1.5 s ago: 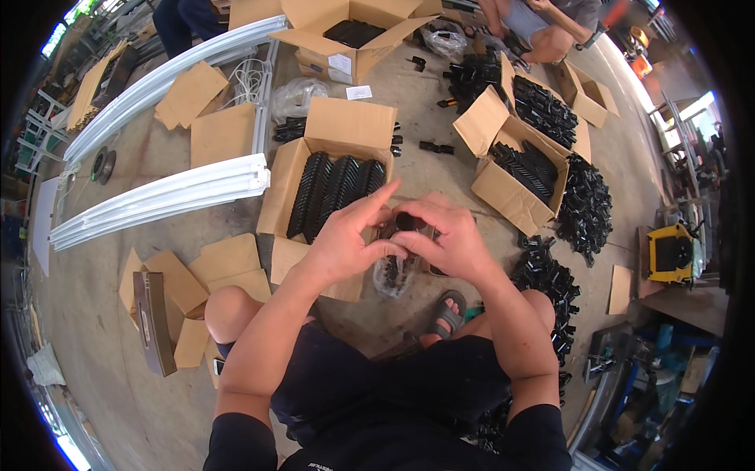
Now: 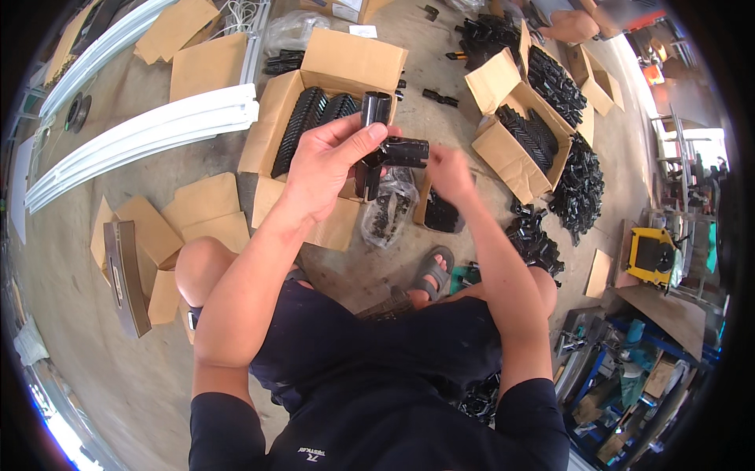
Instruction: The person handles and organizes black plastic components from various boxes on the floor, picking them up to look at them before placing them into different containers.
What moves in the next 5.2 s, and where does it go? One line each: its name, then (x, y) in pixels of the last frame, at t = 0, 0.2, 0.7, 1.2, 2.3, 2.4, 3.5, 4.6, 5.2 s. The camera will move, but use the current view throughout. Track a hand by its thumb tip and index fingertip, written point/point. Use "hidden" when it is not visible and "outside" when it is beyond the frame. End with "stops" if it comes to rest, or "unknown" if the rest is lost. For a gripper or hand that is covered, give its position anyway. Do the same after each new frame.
black T-shaped pipe connector: (381, 147) (374, 141) (356, 109) (382, 149) (395, 158) (394, 157) (394, 153) (380, 158) (384, 152)
left hand: (380, 128)/(391, 123) (372, 119)/(383, 115) (371, 127)/(370, 116) (393, 164)/(390, 148) (404, 174)/(401, 157) (406, 173)/(402, 157) (405, 169)/(400, 153) (376, 175)/(367, 153) (373, 176)/(370, 151)
right hand: (419, 156)/(422, 160) (389, 205)/(396, 205) (444, 176)/(447, 185) (429, 194)/(430, 189) (426, 205)/(427, 202) (427, 205)/(428, 202) (427, 209)/(430, 205) (407, 172)/(406, 161) (391, 178)/(381, 159)

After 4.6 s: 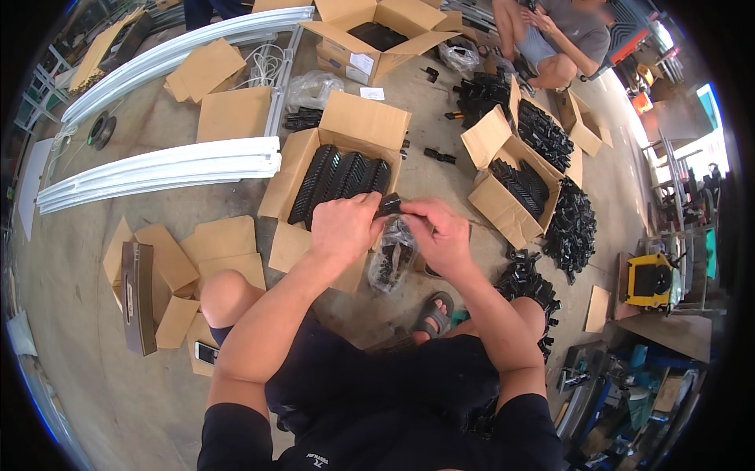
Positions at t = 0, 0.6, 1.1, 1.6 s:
right hand: (410, 218)/(409, 208) (397, 223)/(389, 207) (391, 220)/(388, 206) (400, 206)/(403, 187)

